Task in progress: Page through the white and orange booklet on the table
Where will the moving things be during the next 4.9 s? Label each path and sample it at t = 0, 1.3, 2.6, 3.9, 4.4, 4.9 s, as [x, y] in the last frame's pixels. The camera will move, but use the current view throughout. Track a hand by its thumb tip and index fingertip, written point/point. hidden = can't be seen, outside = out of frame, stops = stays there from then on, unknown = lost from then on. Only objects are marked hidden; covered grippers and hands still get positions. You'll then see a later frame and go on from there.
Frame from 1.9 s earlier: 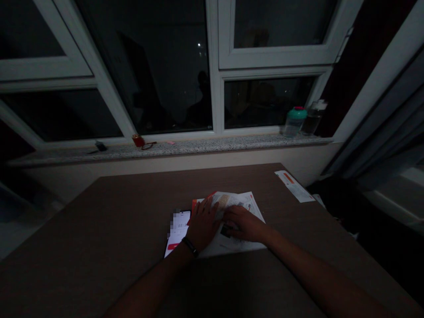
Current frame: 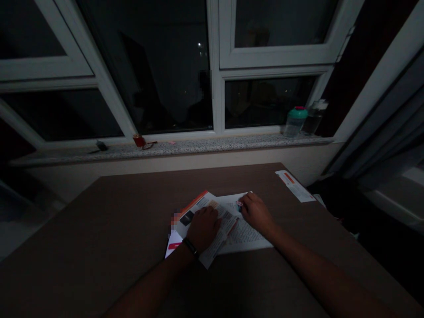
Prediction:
left hand: [219, 219]/[218, 219] [224, 224]/[223, 216] [224, 224]/[223, 210] [220, 222]/[219, 207] [224, 226]/[225, 212] [226, 229]/[228, 214]
right hand: [244, 206]/[240, 204] [242, 209]/[238, 206] [238, 213]/[228, 203] [236, 208]/[230, 205] [236, 213]/[230, 212] [233, 218]/[225, 214]

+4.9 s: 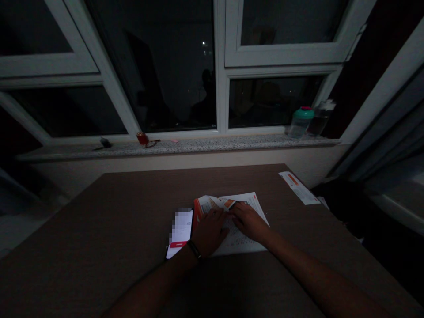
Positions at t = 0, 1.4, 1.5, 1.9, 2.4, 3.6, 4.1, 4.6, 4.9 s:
left hand: [228, 229]/[230, 214] [228, 235]/[229, 217] [227, 239]/[231, 218] [228, 235]/[234, 214] [225, 233]/[230, 222] [223, 231]/[234, 215] [223, 230]/[228, 222] [222, 226]/[226, 222] [223, 231]/[227, 228]
right hand: [235, 219]/[228, 215] [232, 221]/[227, 219] [232, 219]/[228, 218] [234, 216]/[230, 214] [236, 219]/[232, 216] [234, 232]/[229, 231] [233, 224]/[227, 222] stops

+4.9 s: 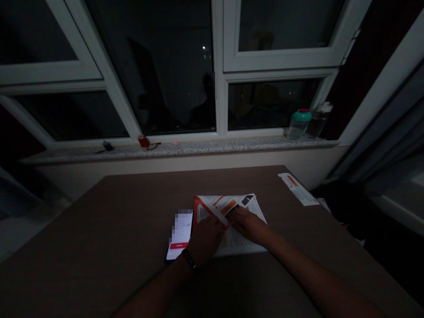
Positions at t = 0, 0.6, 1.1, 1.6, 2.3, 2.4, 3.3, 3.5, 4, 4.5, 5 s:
left hand: [223, 233]/[227, 230] [223, 234]/[226, 232] [223, 235]/[225, 234] [223, 235]/[224, 235] [225, 240]/[228, 234] [225, 239]/[228, 234] [224, 239]/[230, 232] [223, 239]/[230, 232] [224, 239]/[229, 237] [226, 240]/[230, 240] [226, 241]/[228, 243]
right hand: [234, 225]/[228, 224] [233, 227]/[229, 228] [234, 229]/[228, 228] [234, 230]/[228, 228] [234, 230]/[228, 229] [234, 230]/[228, 229] [232, 227]/[223, 222] [232, 227]/[223, 224] [233, 229]/[225, 227] [235, 236]/[227, 234] [233, 231]/[227, 229]

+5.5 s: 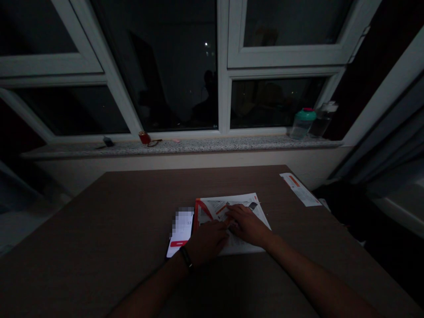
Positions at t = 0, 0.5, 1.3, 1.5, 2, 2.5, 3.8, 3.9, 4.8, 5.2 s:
left hand: [226, 240]/[228, 242] [225, 238]/[230, 236] [227, 241]/[231, 230] stops
right hand: [232, 227]/[225, 216] [232, 229]/[225, 215] [231, 232]/[225, 218] [231, 233]/[225, 220] [232, 234]/[227, 221] [231, 232]/[225, 213] [231, 233]/[229, 206] [231, 233]/[228, 207] [227, 234]/[223, 209] [226, 233]/[223, 208]

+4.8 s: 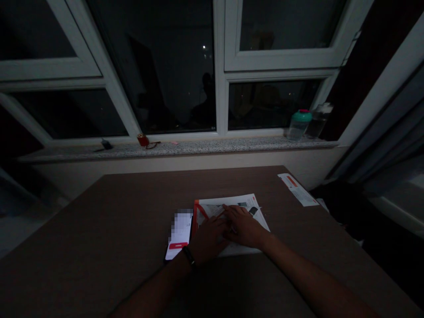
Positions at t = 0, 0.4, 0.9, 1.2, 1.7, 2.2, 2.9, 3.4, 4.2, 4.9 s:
left hand: [228, 243]/[233, 231] [226, 243]/[232, 231] [225, 242]/[234, 225] [223, 239]/[235, 223] [224, 241]/[235, 219] [222, 229]/[226, 217] [225, 230]/[223, 219] [225, 232]/[223, 219] [225, 237]/[223, 218] [224, 231]/[224, 215]
right hand: [226, 235]/[222, 210] [225, 234]/[222, 209] [233, 232]/[229, 217] [237, 224]/[235, 223] [235, 220]/[234, 219] [242, 208]/[241, 208] [237, 214]/[233, 212] [238, 216]/[232, 217] [238, 226]/[233, 226] [238, 219]/[231, 219]

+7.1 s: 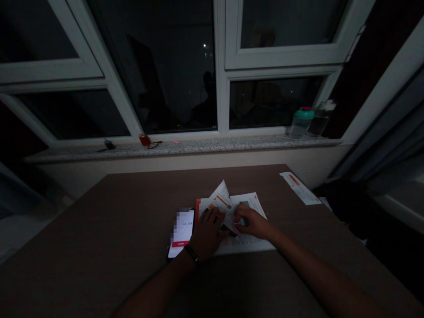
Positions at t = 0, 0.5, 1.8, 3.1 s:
right hand: [237, 226]/[238, 225] [237, 229]/[240, 227] [235, 224]/[239, 224] [236, 238]/[241, 234]

